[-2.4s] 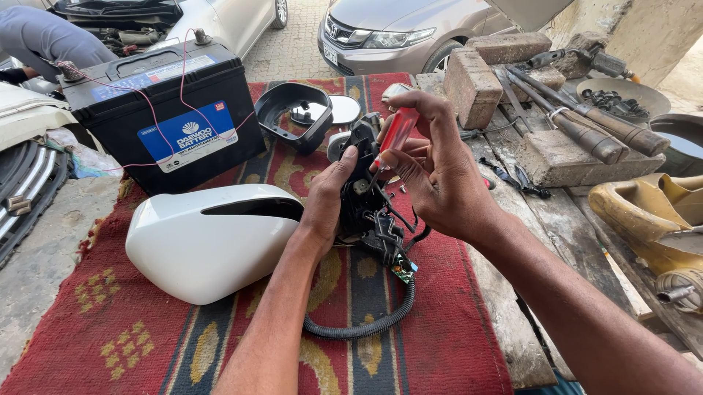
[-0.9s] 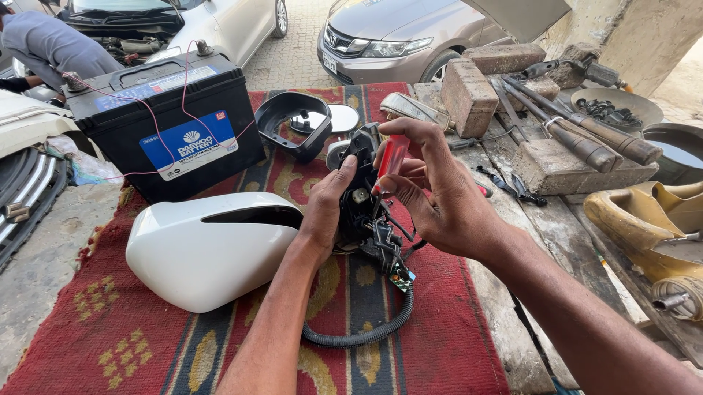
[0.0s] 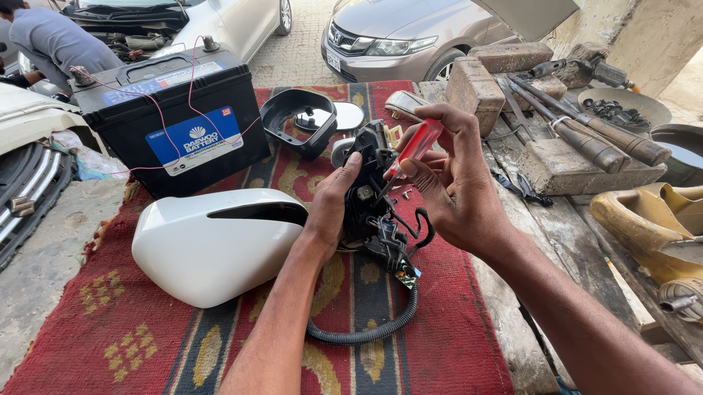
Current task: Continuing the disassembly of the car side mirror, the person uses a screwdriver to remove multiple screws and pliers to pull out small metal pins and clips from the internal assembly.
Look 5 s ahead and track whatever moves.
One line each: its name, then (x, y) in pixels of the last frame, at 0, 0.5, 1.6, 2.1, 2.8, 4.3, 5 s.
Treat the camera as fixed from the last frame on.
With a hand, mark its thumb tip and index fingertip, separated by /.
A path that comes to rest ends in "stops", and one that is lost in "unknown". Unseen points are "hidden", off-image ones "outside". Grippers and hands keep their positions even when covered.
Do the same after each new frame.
red-handled screwdriver: (409, 155) (405, 160) (409, 157) (414, 160) (414, 166) (408, 173) (414, 165)
right hand: (401, 164)/(421, 117) (400, 174)/(416, 126) (402, 169)/(420, 124) (408, 175)/(431, 132) (405, 182)/(425, 136) (406, 187)/(423, 146) (408, 181)/(427, 139)

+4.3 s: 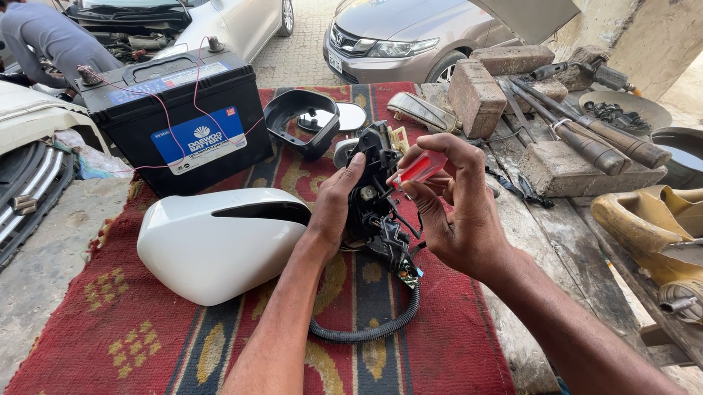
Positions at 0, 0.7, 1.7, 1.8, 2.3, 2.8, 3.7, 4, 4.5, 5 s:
red-handled screwdriver: (411, 173) (417, 166) (415, 169) (413, 170) (417, 173) (408, 177) (391, 184) (415, 151) (405, 167) (396, 170)
right hand: (409, 188)/(426, 147) (411, 182)/(430, 140) (408, 186)/(424, 140) (408, 187)/(423, 141) (412, 189)/(428, 147) (404, 196)/(419, 155) (394, 208)/(390, 168) (409, 166)/(418, 123) (396, 183)/(402, 140) (388, 188)/(389, 145)

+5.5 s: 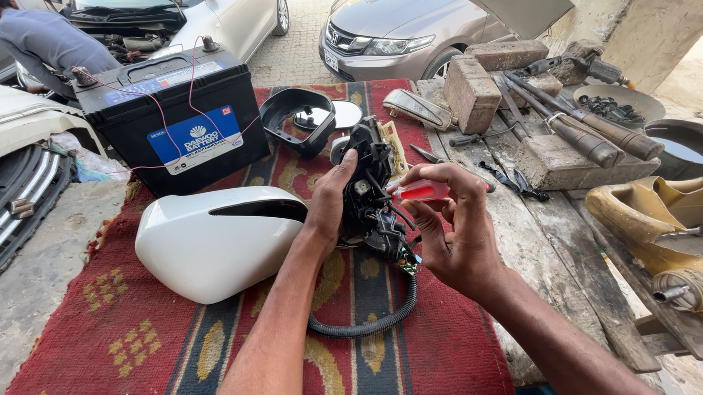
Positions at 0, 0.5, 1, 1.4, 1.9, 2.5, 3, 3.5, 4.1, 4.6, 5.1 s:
red-handled screwdriver: (415, 192) (416, 184) (412, 189) (408, 186) (395, 179) (434, 158) (413, 205) stops
red and black needle-nose pliers: (435, 159) (435, 159) (435, 159) (435, 159) hidden hidden (442, 166) (447, 175) (466, 116) (418, 186) hidden
left hand: (352, 152)/(360, 151) (355, 154)/(359, 152) (354, 154)/(359, 153) (354, 154)/(359, 153) (357, 155)/(362, 154) (346, 156)/(357, 156) (357, 159)/(371, 161) (352, 159)/(365, 159) (349, 157)/(358, 155) (353, 156)/(373, 165) (361, 158)/(342, 193)
right hand: (411, 207)/(427, 177) (411, 197)/(431, 166) (412, 199)/(433, 171) (409, 194)/(424, 165) (406, 189)/(419, 149) (418, 153)/(426, 133) (440, 173)/(446, 166) (432, 188)/(443, 179) (481, 149)/(465, 129) (447, 161)/(411, 180) (414, 186)/(420, 204)

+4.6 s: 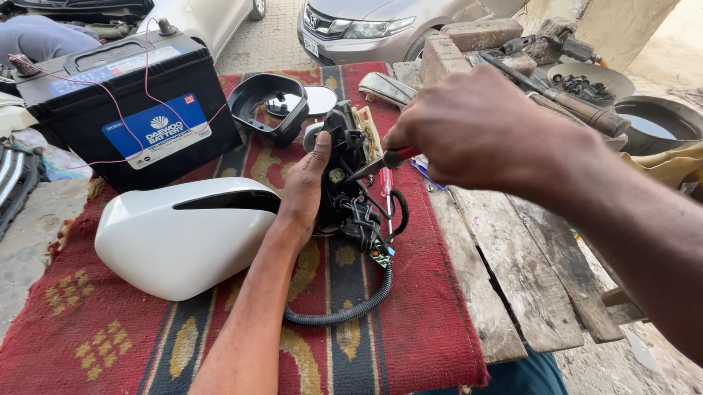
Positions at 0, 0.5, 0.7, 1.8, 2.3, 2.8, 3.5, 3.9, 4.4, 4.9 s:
red and black needle-nose pliers: (391, 160) hidden hidden (390, 198) (398, 192) (414, 189) (413, 192) (404, 198) stops
left hand: (327, 135)/(350, 145) (337, 138)/(320, 175) (338, 138)/(319, 176) (325, 134)/(343, 142) (332, 140)/(335, 138) (345, 193)/(324, 138) (333, 190)/(318, 144) (343, 176)/(334, 134) (351, 174)/(340, 129) (335, 184)/(322, 141)
right hand: (423, 136)/(388, 157) (392, 163)/(399, 181) (387, 169)/(399, 184) (426, 217)/(422, 203) (438, 203)/(417, 195) (428, 203)/(426, 205) (431, 213)/(422, 206) (438, 212)/(430, 209) (443, 223)/(419, 203) (439, 217)/(425, 205)

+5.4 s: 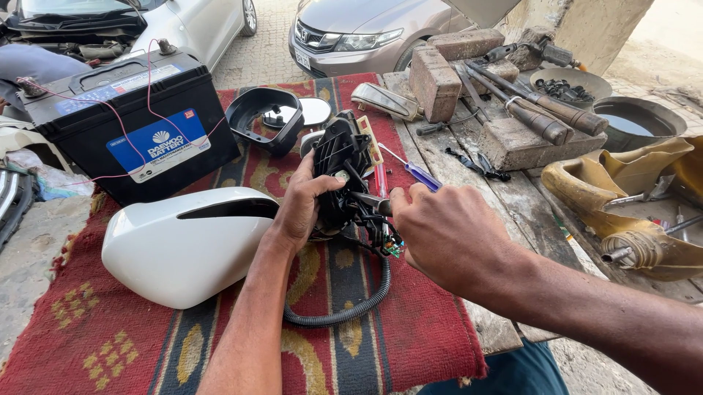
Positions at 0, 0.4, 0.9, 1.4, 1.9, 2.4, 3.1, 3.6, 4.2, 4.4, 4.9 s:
red-handled screwdriver: (381, 182) (381, 182) (381, 182) (381, 182) (381, 175) (402, 61) (349, 129) (336, 134) stops
red and black needle-nose pliers: (383, 205) (379, 206) (426, 140) (424, 147) (432, 163) (432, 163) hidden hidden hidden hidden hidden
black side mirror internal assembly with cable: (345, 180) (344, 179) (342, 177) (335, 179) (337, 181) (334, 181) stops
left hand: (341, 182)/(328, 140) (344, 182)/(333, 139) (334, 177)/(337, 151) (336, 194)/(322, 150) (337, 198)/(327, 151) (335, 191)/(308, 158) (333, 194)/(330, 162) stops
right hand: (424, 236)/(404, 200) (422, 232)/(401, 196) (447, 161)/(423, 153) (422, 159)/(424, 146) (365, 183)/(383, 178) (405, 54)/(410, 51) (351, 139)/(349, 102) (348, 148)/(339, 112) (347, 152)/(338, 118) (346, 150)/(336, 113) (337, 152)/(335, 97)

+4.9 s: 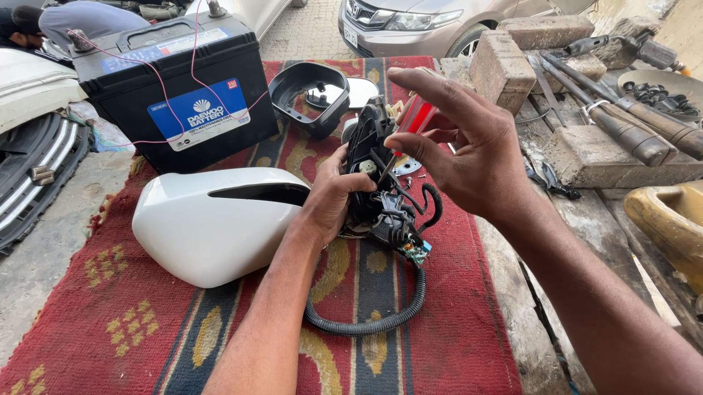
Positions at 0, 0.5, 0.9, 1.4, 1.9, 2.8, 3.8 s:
red-handled screwdriver: (409, 127) (413, 122) (420, 119) (427, 118) (432, 116) (432, 120) (427, 125)
left hand: (373, 183)/(376, 152) (369, 155)/(379, 148) (370, 151)/(379, 150) (371, 152)/(379, 150) stops
right hand: (388, 140)/(396, 77) (386, 155)/(396, 80) (399, 141)/(394, 68) (400, 140)/(400, 78) (392, 143)/(402, 72) (394, 147)/(415, 70) (403, 151)/(394, 90)

